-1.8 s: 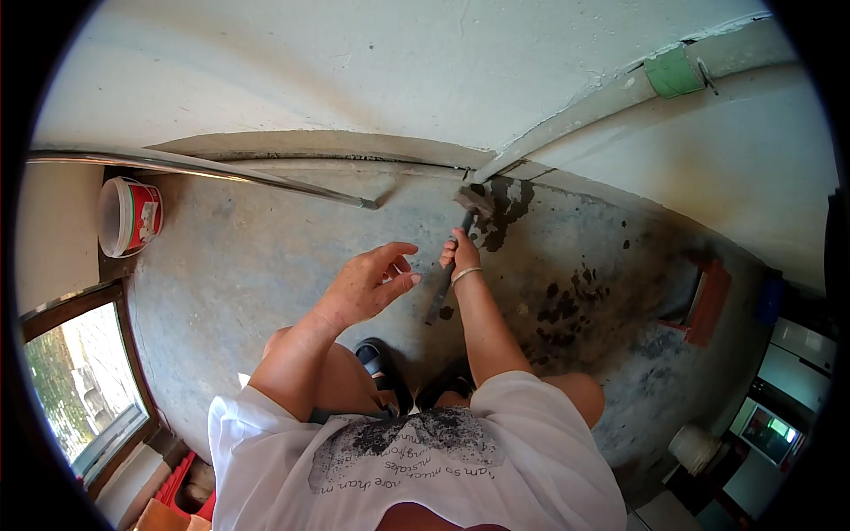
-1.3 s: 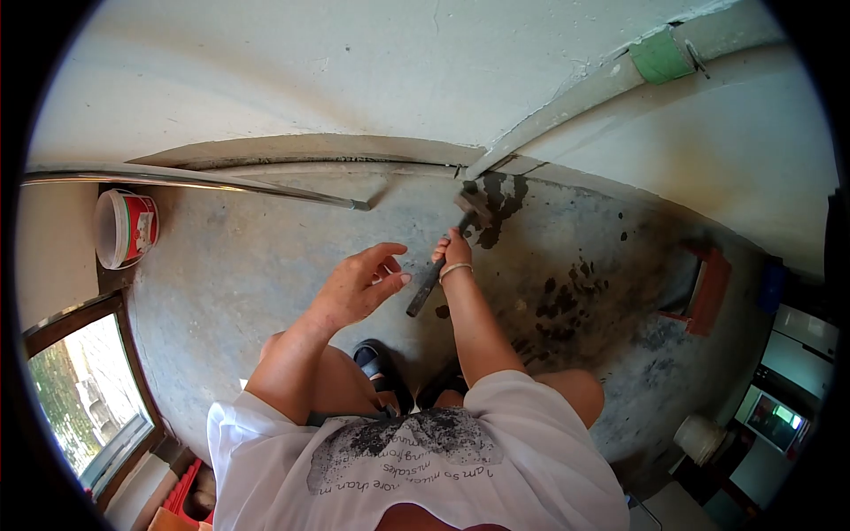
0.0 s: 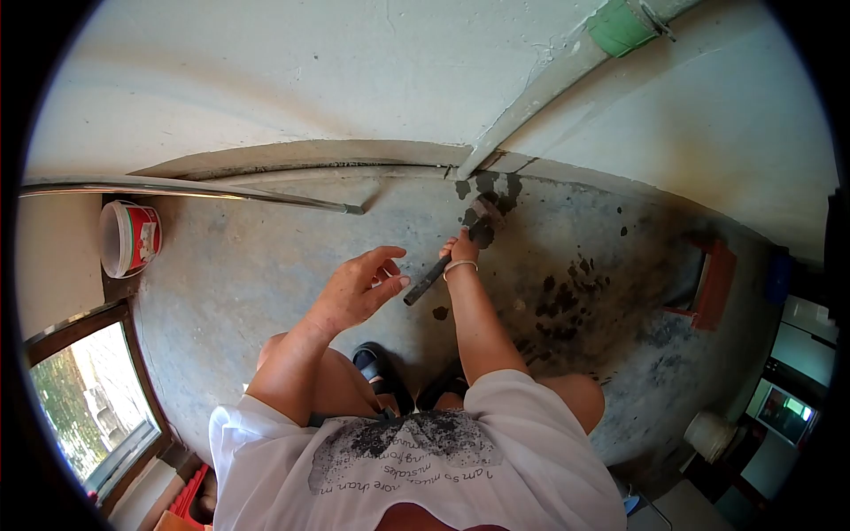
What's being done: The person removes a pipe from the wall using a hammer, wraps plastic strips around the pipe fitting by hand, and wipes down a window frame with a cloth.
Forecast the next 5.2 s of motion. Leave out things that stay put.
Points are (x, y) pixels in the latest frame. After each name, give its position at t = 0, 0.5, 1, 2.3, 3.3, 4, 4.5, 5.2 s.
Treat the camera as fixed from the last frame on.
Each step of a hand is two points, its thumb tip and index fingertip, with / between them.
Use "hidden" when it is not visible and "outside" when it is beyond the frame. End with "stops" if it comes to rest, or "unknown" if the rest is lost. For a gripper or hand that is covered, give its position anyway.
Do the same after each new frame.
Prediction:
short-handled sledgehammer: (470, 234) (482, 243) (657, 219) (542, 123) (565, 159) (608, 159) (637, 174) (577, 136)
left hand: (407, 282)/(400, 257) (393, 271)/(389, 248) unknown
right hand: (460, 226)/(456, 229) (478, 240)/(475, 249) (629, 243)/(625, 221) (541, 186)/(550, 183) (547, 213)/(554, 206) (600, 203)/(605, 187) (602, 224)/(607, 204) (573, 193)/(580, 177)

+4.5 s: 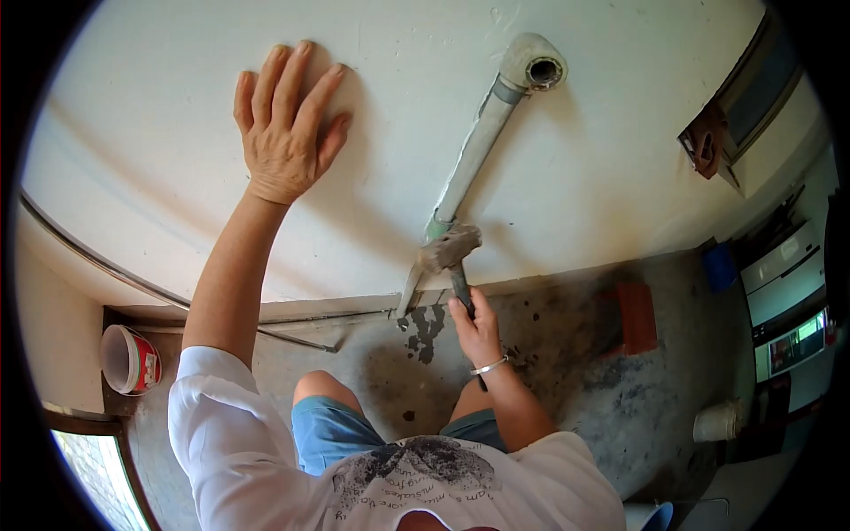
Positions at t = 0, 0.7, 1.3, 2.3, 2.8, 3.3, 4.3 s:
short-handled sledgehammer: (460, 280) (431, 275) (446, 285) (410, 295) (442, 281) (456, 282) (497, 276)
right hand: (447, 305)/(453, 297) (433, 297)/(439, 290) (446, 308)/(452, 302) (427, 310)/(434, 304) (443, 302)/(446, 300) (455, 300)/(457, 299) (491, 295)/(491, 300)

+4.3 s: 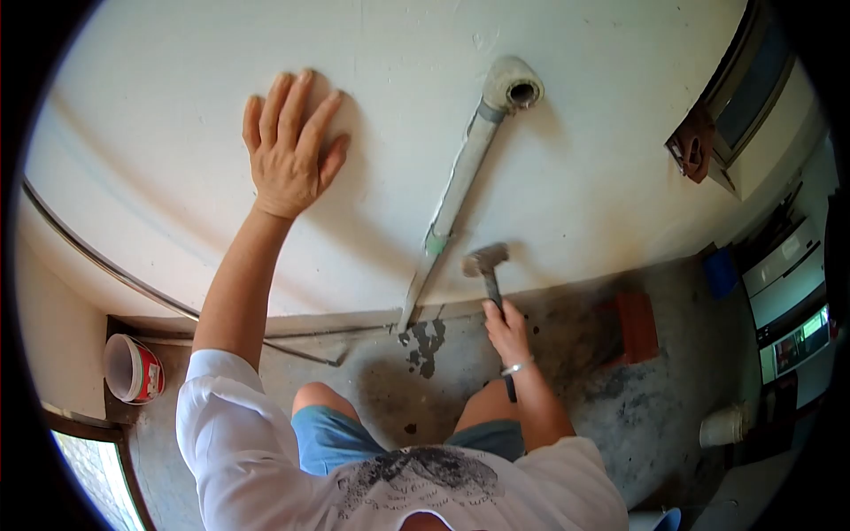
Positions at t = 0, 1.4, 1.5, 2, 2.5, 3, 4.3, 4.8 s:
short-handled sledgehammer: (493, 288) (503, 279) (514, 277) (506, 286) (479, 306) (471, 282) (500, 293) (593, 199)
right hand: (487, 306)/(488, 311) (501, 299)/(495, 306) (508, 292)/(499, 299) (501, 301)/(497, 307) (463, 307)/(462, 320) (461, 282)/(461, 303) (488, 297)/(484, 309) (601, 205)/(563, 212)

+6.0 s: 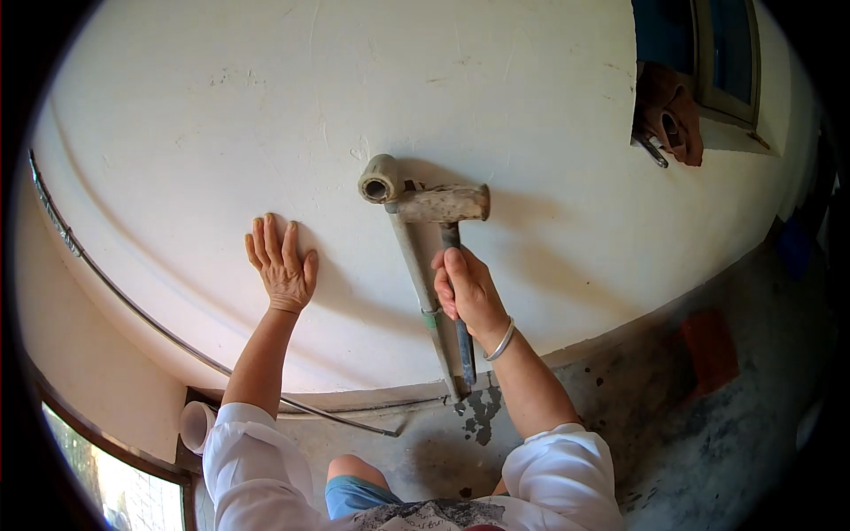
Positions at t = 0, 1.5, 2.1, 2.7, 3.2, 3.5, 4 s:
short-handled sledgehammer: (452, 242) (487, 228) (473, 237) (519, 222) (451, 238) (506, 239) (493, 238)
right hand: (454, 250)/(439, 270) (493, 230)/(464, 255) (482, 236)/(459, 264) (522, 224)/(487, 244) (472, 239)/(452, 268) (505, 245)/(473, 269) (477, 246)/(457, 268)

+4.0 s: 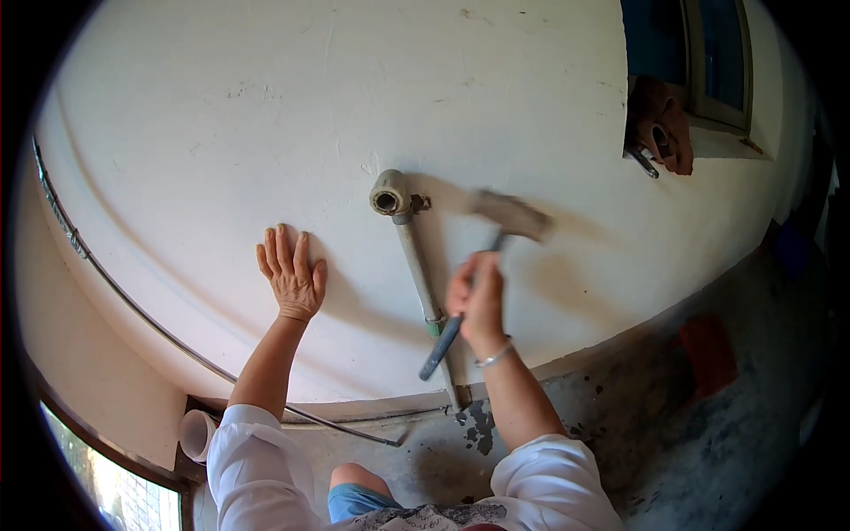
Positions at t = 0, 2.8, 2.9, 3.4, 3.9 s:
short-handled sledgehammer: (494, 248) (522, 406) (521, 407) (569, 386) (744, 419)
left hand: (318, 261)/(303, 233) (324, 258)/(313, 233) (338, 263)/(322, 235) (310, 255)/(308, 242) (406, 214)/(391, 248)
right hand: (479, 255)/(460, 277) (513, 406)/(511, 418) (512, 408)/(512, 421) (560, 392)/(568, 410) (737, 436)/(746, 445)

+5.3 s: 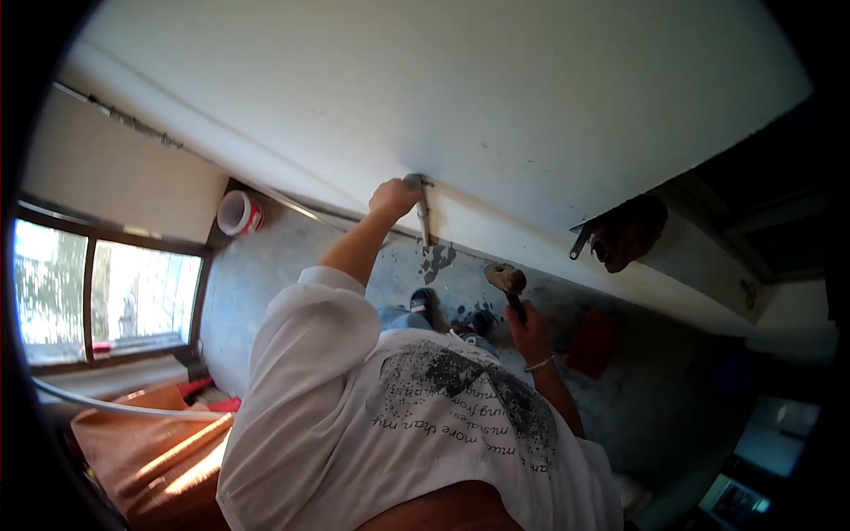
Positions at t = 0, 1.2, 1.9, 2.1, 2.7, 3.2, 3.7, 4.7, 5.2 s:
short-handled sledgehammer: (513, 296) (518, 278) (489, 279) (521, 294) (679, 278) (676, 231) stops
brown cloth: (627, 235) (627, 235) (627, 235) (627, 235) (627, 235) (627, 235) (638, 230) (537, 301) (555, 326)
left hand: (416, 193)/(402, 201) (417, 195)/(407, 197) (408, 183)/(422, 206) (393, 187)/(414, 200) (399, 192)/(400, 199) (336, 323)/(332, 322) (378, 296)/(375, 296) (355, 253)/(367, 253) (249, 191)/(249, 196)
right hand: (509, 307)/(516, 314) (516, 290)/(526, 293) (483, 289)/(495, 294) (514, 304)/(524, 311) (674, 286)/(675, 291) (679, 239)/(683, 233) (675, 212)/(677, 206) (561, 292)/(575, 274) (574, 325)/(592, 308)

